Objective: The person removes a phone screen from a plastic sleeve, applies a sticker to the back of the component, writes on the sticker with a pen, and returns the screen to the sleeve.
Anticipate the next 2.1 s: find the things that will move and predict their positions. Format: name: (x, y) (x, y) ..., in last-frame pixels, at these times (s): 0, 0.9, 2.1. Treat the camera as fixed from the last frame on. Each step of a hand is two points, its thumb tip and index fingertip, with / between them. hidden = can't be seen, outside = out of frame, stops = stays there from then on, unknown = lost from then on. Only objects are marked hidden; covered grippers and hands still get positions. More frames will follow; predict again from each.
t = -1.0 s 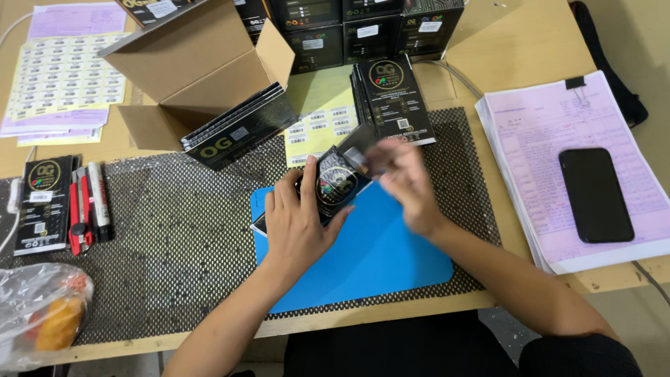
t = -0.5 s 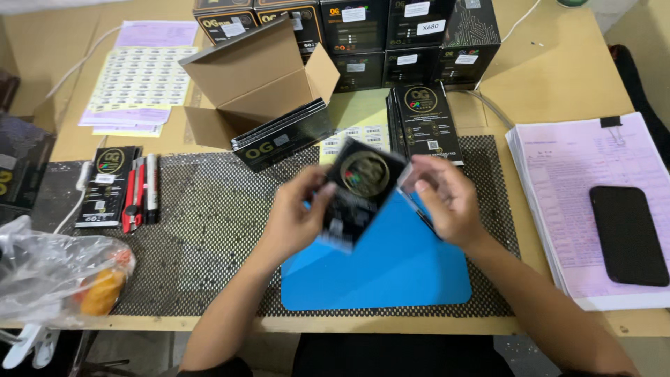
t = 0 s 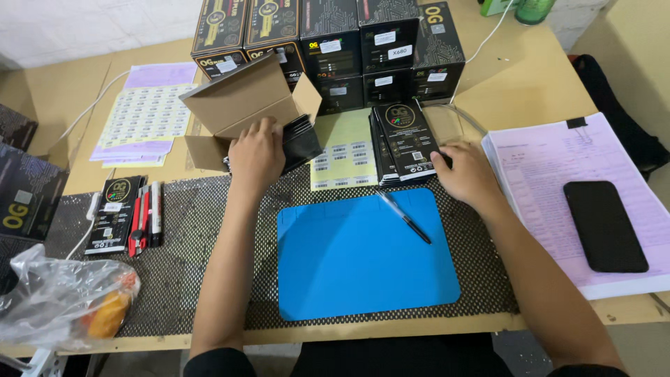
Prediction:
black OG screen sleeve: (406, 138) (353, 213) (318, 216)
left hand: (279, 131)/(275, 124) (369, 232)/(339, 178) (360, 225)/(367, 206)
right hand: (427, 151)/(438, 148) (391, 227)/(378, 210) (401, 188)/(380, 173)

